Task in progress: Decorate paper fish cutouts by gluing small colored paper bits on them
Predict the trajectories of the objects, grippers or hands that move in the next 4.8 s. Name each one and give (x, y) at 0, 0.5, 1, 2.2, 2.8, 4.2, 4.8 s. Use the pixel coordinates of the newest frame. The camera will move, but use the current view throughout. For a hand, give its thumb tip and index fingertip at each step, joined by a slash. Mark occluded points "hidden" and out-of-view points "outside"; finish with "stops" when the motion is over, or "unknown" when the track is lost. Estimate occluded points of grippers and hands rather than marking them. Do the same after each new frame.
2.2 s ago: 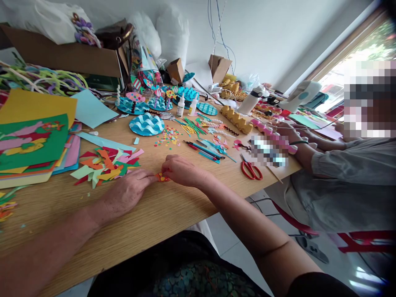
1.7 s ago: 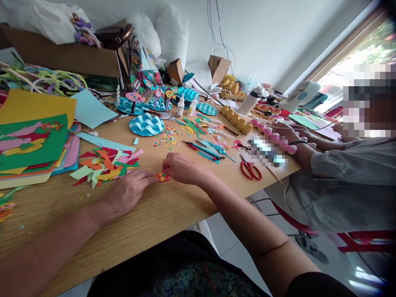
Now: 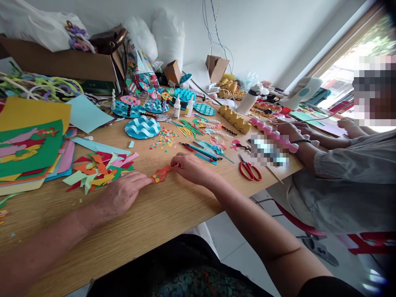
left hand: (137, 185)/(154, 181) (143, 172)/(157, 175) (148, 171)/(158, 176) (148, 172)/(159, 177) (149, 175)/(161, 178) (147, 175)/(160, 179) (146, 175)/(158, 179)

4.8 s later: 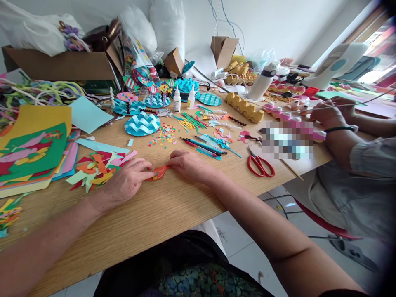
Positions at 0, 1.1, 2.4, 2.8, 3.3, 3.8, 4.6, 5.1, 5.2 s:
left hand: (142, 174)/(156, 177) (135, 183)/(152, 181) (130, 188)/(152, 183) (133, 188)/(152, 183) (130, 188)/(151, 182) (130, 190)/(152, 182) (129, 186)/(152, 181) stops
right hand: (173, 165)/(167, 170) (169, 165)/(161, 170) (183, 139)/(180, 141) (176, 135)/(174, 137) (179, 130)/(176, 131) (174, 135)/(173, 135) (168, 137)/(167, 139) stops

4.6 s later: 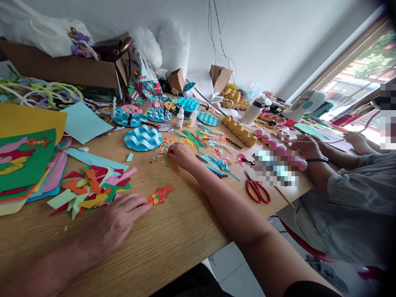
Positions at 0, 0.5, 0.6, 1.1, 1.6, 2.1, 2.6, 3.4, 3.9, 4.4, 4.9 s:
right hand: (170, 155)/(169, 155) (170, 153)/(169, 154) (171, 153)/(169, 154) (176, 151)/(172, 152) (170, 155)/(169, 155) (170, 155)/(168, 155) (171, 155)/(169, 156) (178, 149)/(173, 150) (171, 163)/(168, 163) (169, 153)/(166, 152) (169, 153)/(166, 153)

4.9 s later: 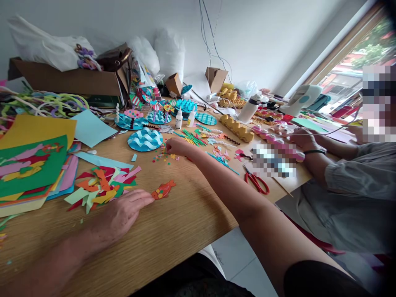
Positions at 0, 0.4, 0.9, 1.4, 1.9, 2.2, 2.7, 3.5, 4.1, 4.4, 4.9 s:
orange paper fish cutout: (163, 191) (164, 190) (164, 191) (164, 191) (164, 192) (164, 191) (164, 191) (154, 198) stops
tiny colored paper dot: hidden hidden hidden hidden hidden (170, 158) (173, 158) (143, 185) (145, 186) (143, 190) (148, 187)
left hand: (133, 205)/(154, 201) (132, 206)/(154, 201) (133, 206)/(154, 201) (134, 205)/(154, 201) (134, 204)/(154, 200) (133, 205)/(154, 200) (135, 203)/(154, 200) (144, 188)/(146, 185) (142, 189)/(142, 191) (144, 190)/(144, 193) (145, 192)/(144, 195)
right hand: (170, 153)/(167, 152) (173, 150)/(173, 151) (173, 154)/(171, 152) (171, 156)/(170, 157) (172, 157)/(170, 158) (173, 158)/(170, 159) (176, 158)/(173, 159) (145, 186)/(145, 188) (147, 187)/(146, 190) (147, 190)/(147, 193) (152, 188)/(149, 192)

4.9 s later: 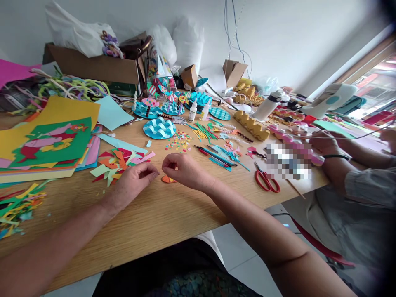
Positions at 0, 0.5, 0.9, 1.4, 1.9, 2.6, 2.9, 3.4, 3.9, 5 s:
orange paper fish cutout: (169, 178) (169, 178) (169, 178) (175, 177) (173, 178) (172, 178) (172, 178) (172, 178) (172, 177) (178, 175)
tiny colored paper dot: (162, 169) (159, 174) (178, 167) (173, 172) (171, 174) (171, 175) (171, 175) (172, 174) (172, 175) hidden
left hand: (160, 173)/(159, 176) (161, 174)/(159, 178) (161, 179)/(165, 180) (160, 184)/(169, 183) (160, 184)/(168, 182) (159, 183)/(168, 182) (158, 184)/(167, 182) (158, 184)/(168, 183) (159, 183)/(168, 182) (157, 172)/(170, 174)
right hand: (166, 170)/(164, 174) (163, 175)/(161, 178) (182, 168)/(180, 171) (177, 173)/(175, 175) (176, 173)/(174, 175) (176, 173)/(174, 176) (175, 173)/(174, 173) (177, 171)/(173, 173) (176, 171)/(172, 174) (187, 172)/(181, 174)

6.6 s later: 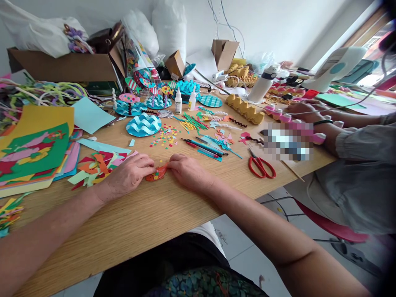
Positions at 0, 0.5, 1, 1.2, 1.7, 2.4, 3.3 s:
left hand: (146, 169)/(156, 174) (144, 167)/(156, 171) (146, 169)/(157, 173) (146, 169)/(157, 173) (148, 167)/(157, 169) (139, 183)/(151, 184) (136, 183)/(152, 182)
right hand: (171, 168)/(167, 172) (172, 169)/(168, 173) (172, 169)/(167, 172) (172, 169)/(167, 172) (172, 169)/(167, 172) (179, 154)/(174, 156) (170, 146)/(166, 147)

